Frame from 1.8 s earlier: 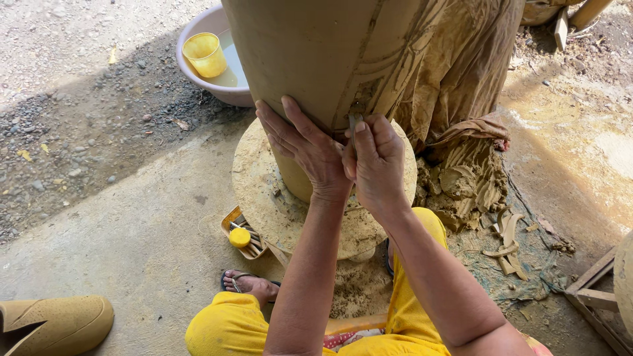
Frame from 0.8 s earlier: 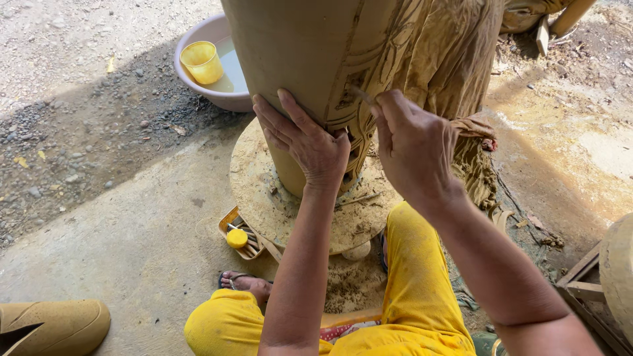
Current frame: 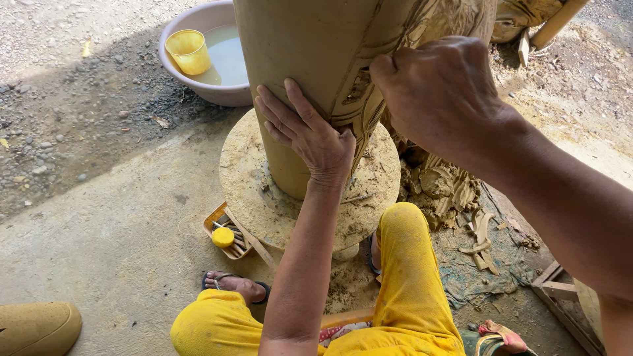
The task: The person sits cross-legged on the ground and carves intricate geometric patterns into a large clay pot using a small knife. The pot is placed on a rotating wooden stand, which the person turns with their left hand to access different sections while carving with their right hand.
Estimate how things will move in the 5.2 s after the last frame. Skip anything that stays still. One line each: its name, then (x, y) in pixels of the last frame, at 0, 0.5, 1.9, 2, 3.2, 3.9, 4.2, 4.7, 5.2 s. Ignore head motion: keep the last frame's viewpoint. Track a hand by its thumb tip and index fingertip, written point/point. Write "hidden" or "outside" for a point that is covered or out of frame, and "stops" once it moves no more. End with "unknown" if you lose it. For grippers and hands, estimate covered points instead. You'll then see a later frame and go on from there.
small carving knife: hidden hidden (379, 88) (379, 87) (375, 78) (366, 150) (359, 179) (393, 87) (392, 84)
left hand: (344, 120)/(288, 84) (338, 119)/(286, 83) (349, 117)/(292, 88) (349, 116)/(292, 88) (340, 110)/(298, 84) (360, 149)/(351, 117) (331, 167)/(336, 170) (350, 128)/(282, 98) (345, 122)/(287, 94)
right hand: (384, 72)/(393, 73) (374, 98)/(382, 95) (384, 87)/(392, 106) (384, 86)/(392, 107) (375, 82)/(385, 92) (377, 153)/(378, 156) (372, 183)/(376, 183) (400, 95)/(408, 113) (397, 92)/(404, 106)

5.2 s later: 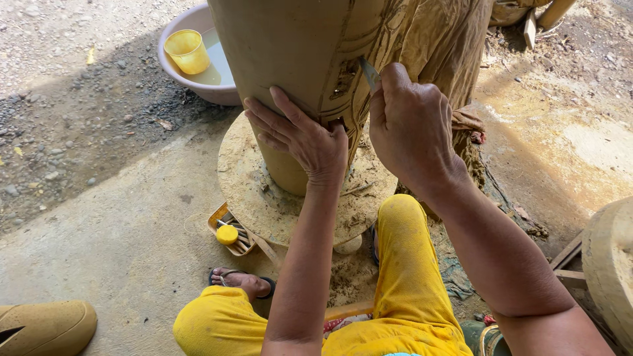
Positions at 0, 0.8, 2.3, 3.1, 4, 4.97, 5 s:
small carving knife: (371, 76) (367, 64) (365, 89) (360, 74) (357, 107) (348, 90) (350, 94)
right hand: (377, 84)/(385, 97) (374, 63)/(386, 87) (367, 93)/(378, 111) (369, 74)/(385, 93) (361, 115)/(365, 134) (351, 99)/(357, 114) (351, 103)/(358, 120)

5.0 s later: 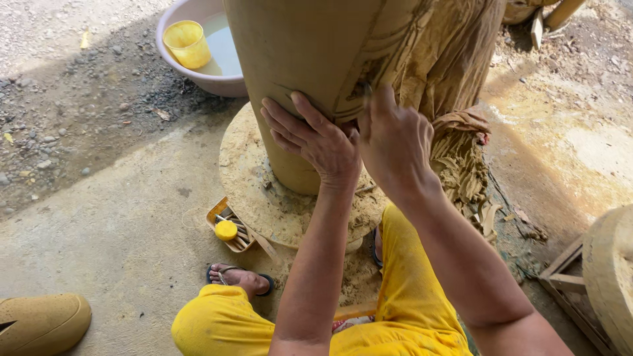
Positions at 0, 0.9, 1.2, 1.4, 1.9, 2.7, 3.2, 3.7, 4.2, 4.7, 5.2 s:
small carving knife: (367, 92) (367, 117) (355, 103) (362, 116) (369, 104) (355, 68) (371, 87) (374, 85) (377, 76) (379, 61) (376, 65)
left hand: (354, 108)/(292, 97) (353, 113)/(288, 98) (348, 106)/(290, 99) (356, 119)/(291, 100) (343, 103)/(286, 85) (354, 93)/(288, 84) (340, 102)/(290, 83) (342, 106)/(293, 82) (342, 105)/(300, 83) (343, 99)/(310, 79) (344, 96)/(307, 79)
right hand: (368, 102)/(374, 119) (374, 119)/(363, 137) (361, 98)/(350, 116) (373, 123)/(359, 139) (374, 115)/(374, 129) (362, 81)/(362, 93) (377, 100)/(384, 110) (378, 91)/(382, 110) (380, 81)/(385, 100) (380, 70)/(386, 80) (374, 78)/(385, 93)

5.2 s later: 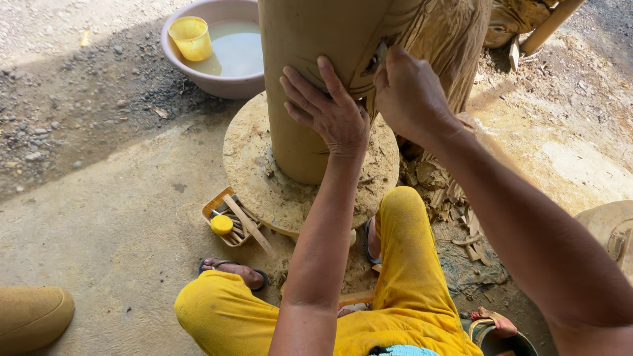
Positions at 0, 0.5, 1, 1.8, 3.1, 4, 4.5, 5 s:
small carving knife: (382, 53) (384, 61) (387, 68) (370, 93) (372, 71) (385, 104) (372, 98) (370, 92)
left hand: (349, 86)/(320, 62) (351, 81)/(324, 60) (353, 96)/(322, 71) (368, 103)/(299, 62) (361, 100)/(308, 77) (351, 106)/(293, 75) (336, 113)/(269, 82) (348, 111)/(278, 80)
right hand: (380, 64)/(389, 79) (375, 91)/(383, 100) (386, 81)/(390, 97) (379, 101)/(372, 116) (370, 81)/(378, 88) (390, 115)/(384, 97) (381, 102)/(376, 125) (376, 96)/(370, 118)

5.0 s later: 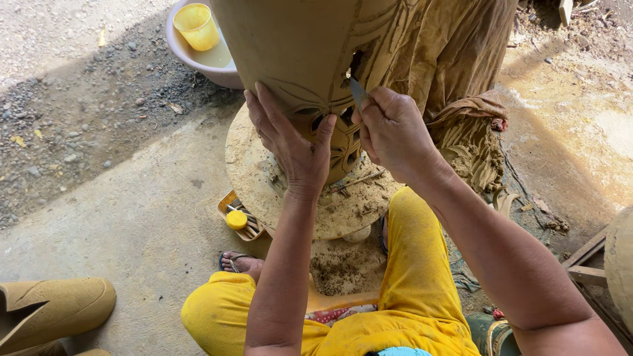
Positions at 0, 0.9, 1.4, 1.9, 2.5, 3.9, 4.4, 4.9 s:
small carving knife: (358, 95) (351, 101) (352, 94) (388, 78) (372, 68) (355, 91) (381, 75) (366, 83)
left hand: (337, 115)/(257, 89) (331, 137)/(329, 111) (314, 134)/(282, 108) (350, 93)/(258, 47) (365, 98)/(277, 53) (362, 96)/(274, 52) (349, 97)/(268, 62) (347, 76)/(256, 46)
right hand: (365, 100)/(359, 124) (357, 103)/(369, 116) (358, 94)/(364, 102) (397, 92)/(403, 104) (379, 80)/(390, 89) (362, 91)/(357, 117) (391, 86)/(387, 98) (378, 82)/(372, 92)

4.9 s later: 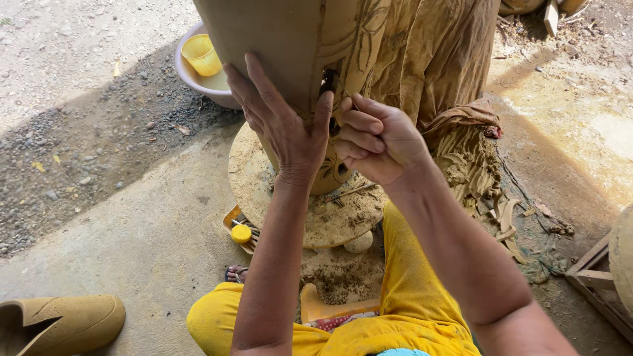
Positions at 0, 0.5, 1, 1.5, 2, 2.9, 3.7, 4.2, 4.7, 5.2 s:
small carving knife: (347, 96) (336, 86) (345, 86) (355, 87) (355, 81) (350, 96) (343, 92) (347, 84) (328, 90) (344, 96)
left hand: (330, 90)/(248, 68) (322, 77)/(261, 62) (314, 73)/(266, 54) (316, 92)/(232, 61) (320, 67)/(230, 42) (324, 80)/(239, 55) (327, 101)/(272, 75) (325, 111)/(268, 78) (320, 114)/(266, 85) (300, 134)/(251, 105)
right hand: (359, 94)/(352, 103) (353, 95)/(350, 89) (344, 77)/(354, 81) (361, 86)/(356, 106) (361, 75)/(358, 96) (358, 95)/(350, 112) (351, 96)/(362, 108) (360, 89)/(355, 107) (330, 108)/(335, 116) (347, 104)/(350, 120)

